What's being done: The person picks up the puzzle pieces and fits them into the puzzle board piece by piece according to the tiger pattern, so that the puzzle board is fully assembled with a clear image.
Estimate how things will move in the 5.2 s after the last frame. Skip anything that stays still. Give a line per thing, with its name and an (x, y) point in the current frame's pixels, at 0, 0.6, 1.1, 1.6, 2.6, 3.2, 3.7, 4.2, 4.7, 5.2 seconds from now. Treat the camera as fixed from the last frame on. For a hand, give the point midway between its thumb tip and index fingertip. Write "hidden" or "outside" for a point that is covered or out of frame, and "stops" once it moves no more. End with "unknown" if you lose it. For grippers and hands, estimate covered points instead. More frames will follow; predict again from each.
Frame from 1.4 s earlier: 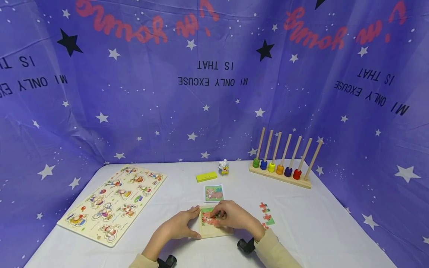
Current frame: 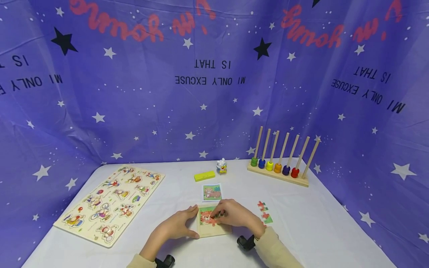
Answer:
orange and green edge jigsaw piece: (262, 205) hidden hidden (263, 205) (261, 203) (257, 201) (246, 200) (234, 205) (224, 213) (221, 216)
right hand: (211, 220) (235, 207) (256, 205) (262, 207) (260, 206) (255, 202) (243, 202) (232, 205) (222, 212) (218, 215)

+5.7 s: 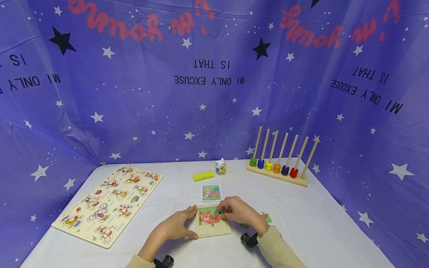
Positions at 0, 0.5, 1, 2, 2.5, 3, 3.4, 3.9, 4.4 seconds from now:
light green corner jigsaw piece: (244, 226) (244, 226) (244, 226) (244, 226) (243, 222) (243, 222) (244, 221) (238, 216) (227, 213)
right hand: (217, 216) (217, 218) (218, 219) (238, 220) (242, 224) (243, 224) (243, 222) (236, 216) (224, 212)

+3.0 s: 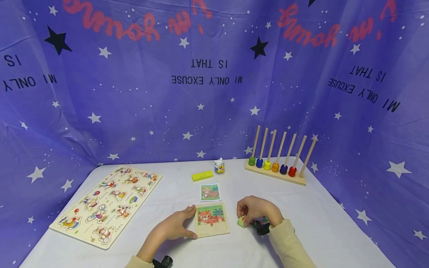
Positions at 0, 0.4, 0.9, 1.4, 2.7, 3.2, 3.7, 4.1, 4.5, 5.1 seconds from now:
light green corner jigsaw piece: (242, 221) (243, 221) (236, 216) (226, 212) (202, 227) stops
right hand: (242, 223) (242, 222) (235, 215) (223, 212) (199, 224) stops

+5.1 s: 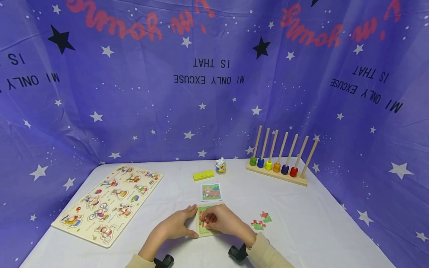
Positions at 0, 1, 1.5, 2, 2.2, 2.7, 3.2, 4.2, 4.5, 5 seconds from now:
right hand: (203, 225) (207, 224) (205, 225) (204, 224) (204, 225) (208, 222) (225, 217) (253, 227) stops

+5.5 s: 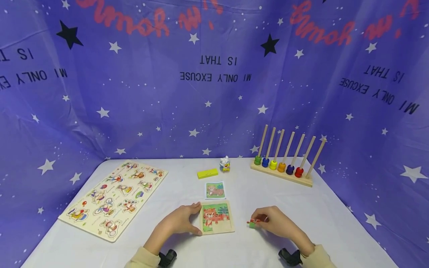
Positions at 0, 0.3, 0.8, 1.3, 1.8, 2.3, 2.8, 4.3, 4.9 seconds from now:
green and orange edge jigsaw piece: (253, 223) (245, 221) (228, 223) (219, 225) stops
right hand: (252, 224) (244, 221) (226, 222) (217, 223) (214, 224) (214, 225) (214, 226) (235, 222) (261, 219)

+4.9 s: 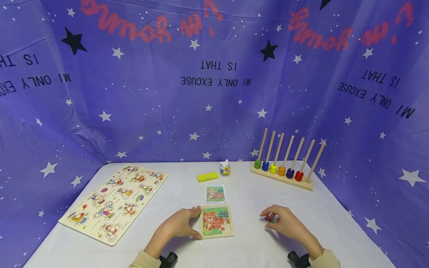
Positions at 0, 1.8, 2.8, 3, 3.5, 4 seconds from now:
green and orange corner jigsaw piece: (271, 220) (253, 221) (230, 227) (227, 228) (226, 228) hidden
right hand: (261, 223) (251, 218) (229, 225) (227, 225) (225, 226) unknown

